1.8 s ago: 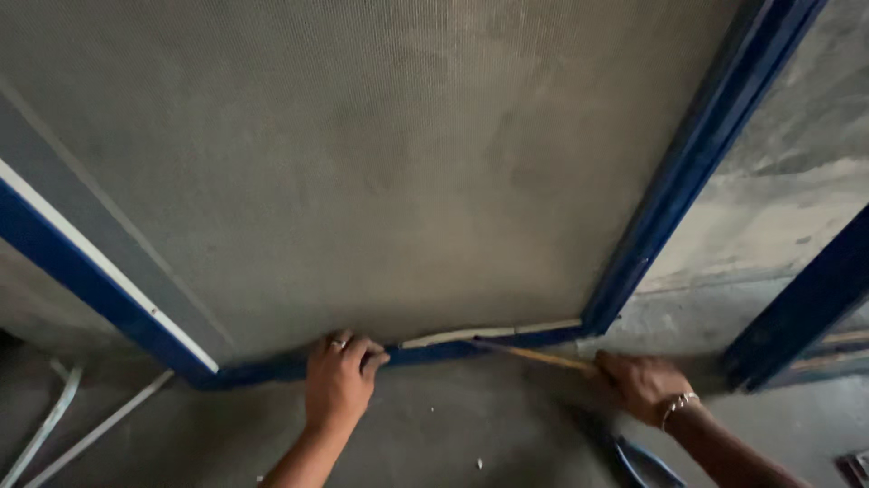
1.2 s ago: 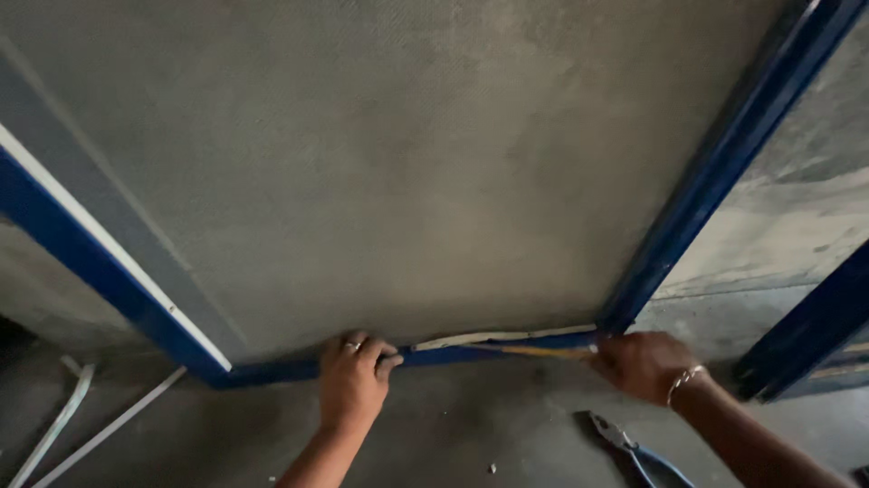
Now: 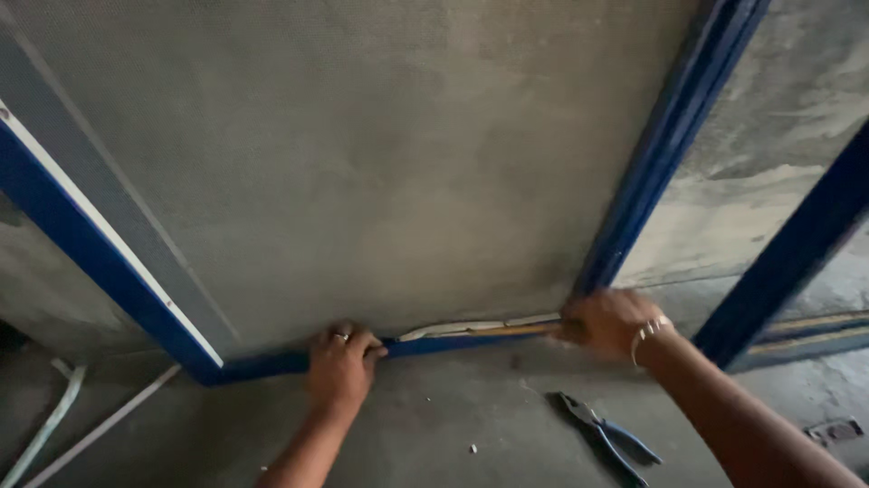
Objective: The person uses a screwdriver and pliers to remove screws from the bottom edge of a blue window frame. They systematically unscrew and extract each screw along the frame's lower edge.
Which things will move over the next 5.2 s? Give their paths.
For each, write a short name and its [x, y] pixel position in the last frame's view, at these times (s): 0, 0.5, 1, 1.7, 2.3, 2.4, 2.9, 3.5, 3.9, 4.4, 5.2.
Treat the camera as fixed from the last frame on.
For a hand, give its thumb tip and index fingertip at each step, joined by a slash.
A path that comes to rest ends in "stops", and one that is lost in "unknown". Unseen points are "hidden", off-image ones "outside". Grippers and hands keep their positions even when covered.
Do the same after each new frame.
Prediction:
yellow-shafted chisel tool with green handle: [527, 328] [517, 324] [524, 340] [470, 305] [563, 280] [552, 284] [536, 279] [516, 349] [520, 339] [526, 342] [490, 360]
short white beading piece: [413, 335] [413, 335] [413, 335] [405, 331] [394, 328] [392, 327] [386, 325] [392, 328] [397, 334] [399, 338] [379, 338]
left hand: [383, 346]/[372, 344] [383, 354]/[372, 351] [389, 354]/[378, 349] [391, 345]/[377, 337] [403, 322]/[374, 320] [401, 321]/[374, 323] [370, 322]/[355, 321] [387, 327]/[372, 328] [392, 347]/[383, 335] [392, 348]/[382, 339] [389, 351]/[365, 332]
right hand: [550, 338]/[572, 330] [542, 333]/[563, 327] [552, 345]/[565, 339] [507, 295]/[530, 286] [542, 327]/[546, 341] [538, 327]/[541, 338] [530, 332]/[534, 332] [556, 362]/[544, 344] [569, 346]/[553, 329] [570, 347]/[556, 336] [534, 370]/[528, 359]

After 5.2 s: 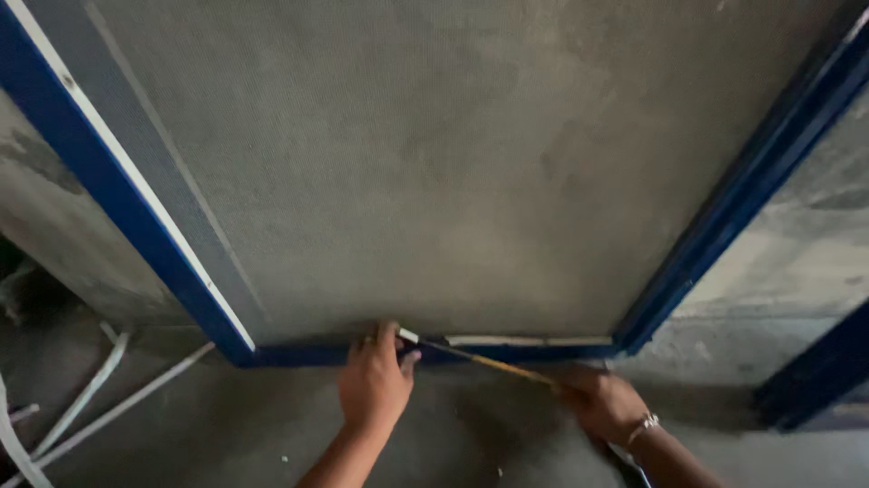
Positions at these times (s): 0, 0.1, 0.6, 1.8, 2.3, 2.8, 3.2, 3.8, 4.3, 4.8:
yellow-shafted chisel tool with green handle: [519, 371] [520, 368] [534, 310] [470, 404] [459, 407] [422, 375] [404, 345] [433, 330] [422, 340] [409, 342]
longer white beading strip: [494, 340] [494, 340] [494, 340] [494, 340] [494, 340] [494, 340] [494, 340] [494, 340] [494, 340] [519, 333]
left hand: [417, 350]/[394, 328] [415, 343]/[385, 326] [242, 344]/[196, 317] [456, 328]/[446, 313] [453, 331]/[450, 315] [443, 340]/[443, 328] [364, 359]/[359, 353] [384, 333]/[386, 313] [373, 348]/[380, 325] [582, 302]/[571, 283]
right hand: [565, 387]/[559, 376] [558, 387]/[553, 374] [544, 382]/[543, 358] [430, 438]/[428, 441] [411, 457]/[414, 461] [397, 374]/[386, 386] [519, 340]/[517, 359] [632, 343]/[658, 327] [626, 335]/[649, 321] [605, 324]/[634, 312]

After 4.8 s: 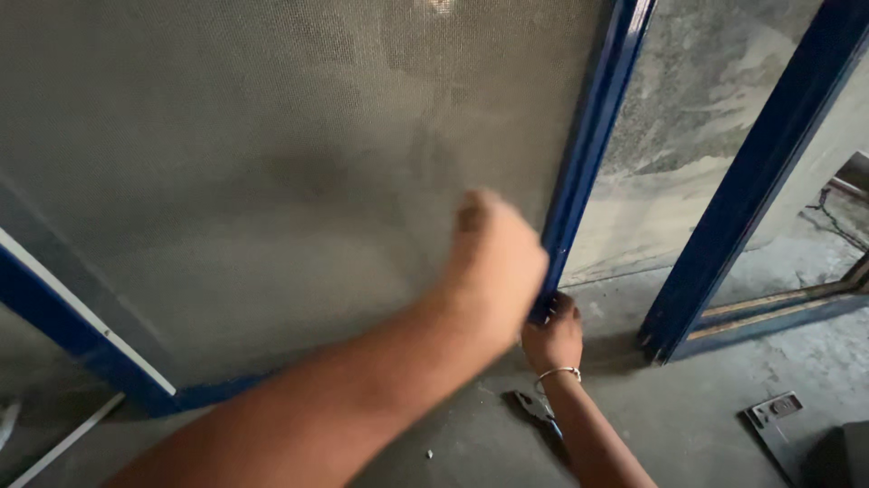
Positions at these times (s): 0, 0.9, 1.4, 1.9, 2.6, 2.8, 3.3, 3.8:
yellow-shafted chisel tool with green handle: [349, 358] [327, 366] [328, 366] [341, 359] [350, 354] [351, 354] [366, 353] [368, 330]
longer white beading strip: [442, 320] [477, 309] [498, 314] hidden hidden hidden hidden hidden
left hand: [488, 286]/[476, 271] [277, 396]/[277, 358] [268, 398]/[277, 362] [286, 391]/[294, 356] [304, 378]/[304, 349] [302, 378]/[304, 349] [313, 372]/[319, 348] [319, 343]/[320, 323]
right hand: [529, 305]/[552, 289] [482, 305]/[487, 296] [531, 299]/[527, 308] [421, 342]/[423, 318] [558, 305]/[557, 299] [558, 306]/[555, 301] [559, 308]/[558, 307] [553, 309]/[552, 309]

